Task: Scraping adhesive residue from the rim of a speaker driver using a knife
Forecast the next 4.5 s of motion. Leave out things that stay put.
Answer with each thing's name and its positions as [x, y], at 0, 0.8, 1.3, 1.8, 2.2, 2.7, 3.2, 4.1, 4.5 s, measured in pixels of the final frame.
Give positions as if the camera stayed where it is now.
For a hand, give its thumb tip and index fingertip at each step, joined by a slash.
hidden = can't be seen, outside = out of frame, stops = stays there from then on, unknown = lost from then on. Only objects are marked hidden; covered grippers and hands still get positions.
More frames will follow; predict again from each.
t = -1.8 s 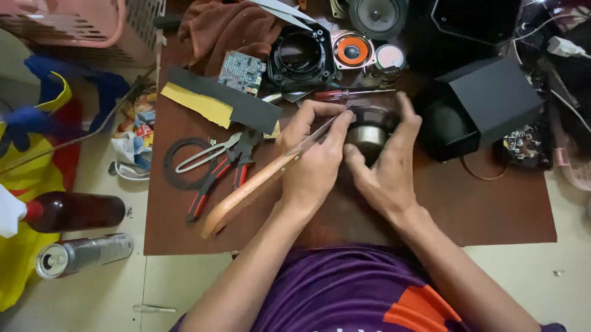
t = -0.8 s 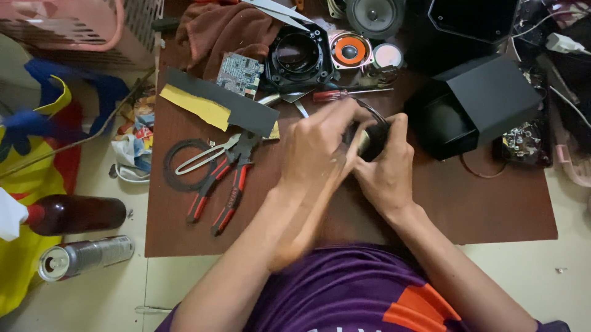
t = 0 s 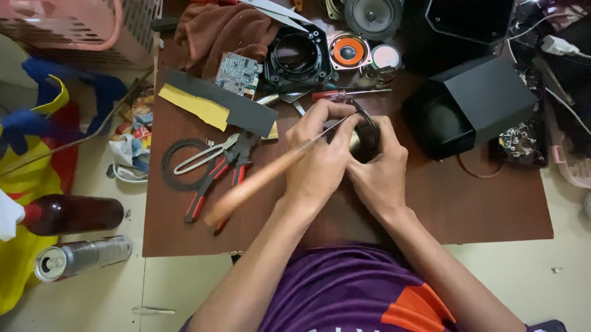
wooden-handled knife: [284, 161] [290, 151] [293, 143] [295, 146] [286, 134] [293, 128] [271, 114] [261, 90] [267, 103]
left hand: [354, 118]/[352, 111] [356, 120]/[354, 117] [356, 115]/[353, 111] [362, 122]/[357, 118] [357, 116]/[353, 111] [359, 114]/[356, 113] [350, 105]/[343, 103] stops
right hand: [338, 143]/[356, 122] [340, 145]/[361, 134] stops

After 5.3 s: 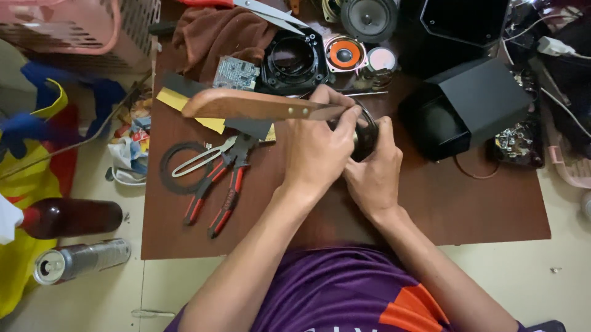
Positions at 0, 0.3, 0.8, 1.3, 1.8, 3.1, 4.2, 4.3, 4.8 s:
wooden-handled knife: [277, 109] [280, 108] [276, 107] [275, 99] [270, 101] [291, 109] [306, 184] [292, 158] [280, 155]
left hand: [356, 107]/[351, 104] [358, 109]/[354, 103] [358, 110]/[352, 105] [352, 106]/[348, 100] [350, 107]/[345, 103] [364, 111]/[359, 106] [372, 125]/[366, 123] [358, 115]/[358, 116] [354, 113]/[349, 112]
right hand: [335, 147]/[364, 134] [337, 146]/[365, 135] [335, 145]/[364, 132] [337, 146]/[361, 127] [335, 146]/[360, 129] [341, 143]/[369, 134] [351, 139]/[366, 134] [344, 143]/[365, 131] [336, 146]/[361, 134]

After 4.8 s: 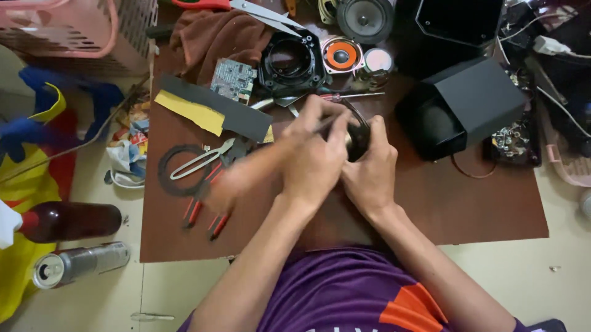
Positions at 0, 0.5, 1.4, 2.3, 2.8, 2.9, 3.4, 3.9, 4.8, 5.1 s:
wooden-handled knife: [275, 157] [290, 167] [287, 153] [252, 82] [241, 83] [245, 81] [238, 98] [233, 103] [229, 142] [213, 154]
black speaker driver with silver magnet: [356, 133] [361, 133] [359, 131] [355, 133] [347, 133] [349, 133] [345, 135] [351, 126] [342, 126] [348, 129]
left hand: [348, 113]/[343, 112] [354, 118]/[354, 118] [350, 111]/[349, 113] [347, 107]/[341, 105] [331, 103]/[328, 100] [337, 105]/[334, 102] [335, 111]/[329, 109] [325, 109]/[321, 106] [318, 125]/[310, 126] [305, 141]/[295, 137]
right hand: [331, 147]/[355, 134] [334, 144]/[359, 133] [337, 142]/[358, 135] [329, 143]/[358, 133] [324, 144]/[352, 131] [325, 144]/[353, 132] [324, 148]/[352, 135] [338, 141]/[373, 100] [325, 143]/[340, 86] [338, 141]/[355, 106]

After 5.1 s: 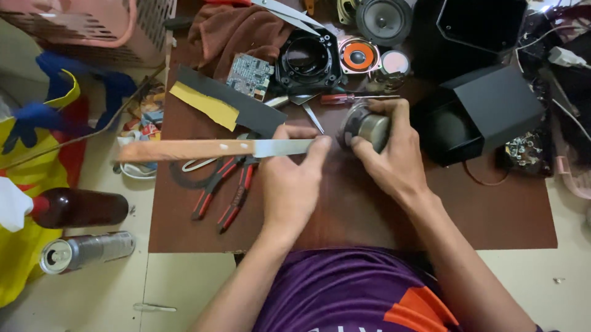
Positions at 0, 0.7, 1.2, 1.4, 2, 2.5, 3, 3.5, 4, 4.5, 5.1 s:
wooden-handled knife: [233, 148] [291, 159] [292, 163] [295, 164] [297, 161] [291, 165] [299, 154] [292, 144] [297, 144] [295, 138] [296, 106]
black speaker driver with silver magnet: [366, 129] [383, 137] [375, 132] [376, 131] [376, 130] [383, 128] stops
left hand: [325, 139]/[314, 135] [368, 130]/[361, 128] [360, 132]/[357, 130] [361, 127]/[353, 130] [363, 124]/[356, 128] [358, 120]/[349, 120] [383, 122]/[369, 118] [369, 124]/[359, 123] [370, 121]/[362, 123] [371, 121]/[360, 119] [375, 114]/[366, 110]
right hand: [356, 141]/[374, 107] [364, 151]/[390, 105] [351, 140]/[374, 102] [348, 140]/[374, 101] [351, 136]/[375, 102] [351, 136]/[386, 94] [358, 135]/[388, 89] [359, 133]/[394, 91] [359, 133]/[392, 94] [358, 134]/[391, 95] [355, 136]/[389, 94]

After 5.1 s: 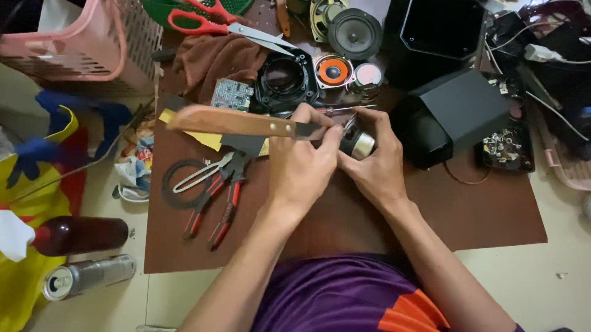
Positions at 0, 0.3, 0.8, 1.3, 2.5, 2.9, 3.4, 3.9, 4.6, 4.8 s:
wooden-handled knife: [266, 125] [264, 122] [266, 144] [263, 137] [259, 135] [255, 140] [259, 126] [262, 136] stops

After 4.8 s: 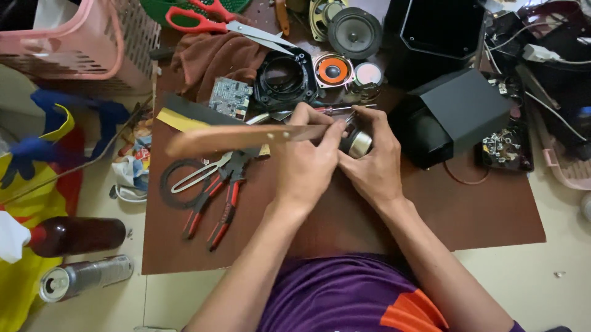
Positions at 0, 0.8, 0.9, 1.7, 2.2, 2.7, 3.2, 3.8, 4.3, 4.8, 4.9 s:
wooden-handled knife: [263, 136] [300, 201] [304, 211] [286, 192] [273, 173] [322, 208] [295, 205] [297, 198] [277, 181] [256, 133] [258, 133]
left hand: [342, 120]/[330, 121] [328, 135]/[323, 143] [328, 136]/[321, 144] [340, 140]/[337, 138] [340, 136]/[338, 131] [347, 139]/[346, 139] [344, 139]/[345, 138] [345, 139]/[344, 138] [338, 135]/[335, 137] [338, 123]/[334, 121] [338, 125]/[333, 123]
right hand: [327, 145]/[355, 105] [319, 137]/[347, 102] [321, 137]/[346, 103] [333, 152]/[374, 105] [332, 155]/[372, 130] [341, 144]/[365, 127] [336, 154]/[360, 143] [339, 155]/[358, 146] [334, 155]/[358, 145] [327, 159]/[360, 146] [329, 158]/[361, 145]

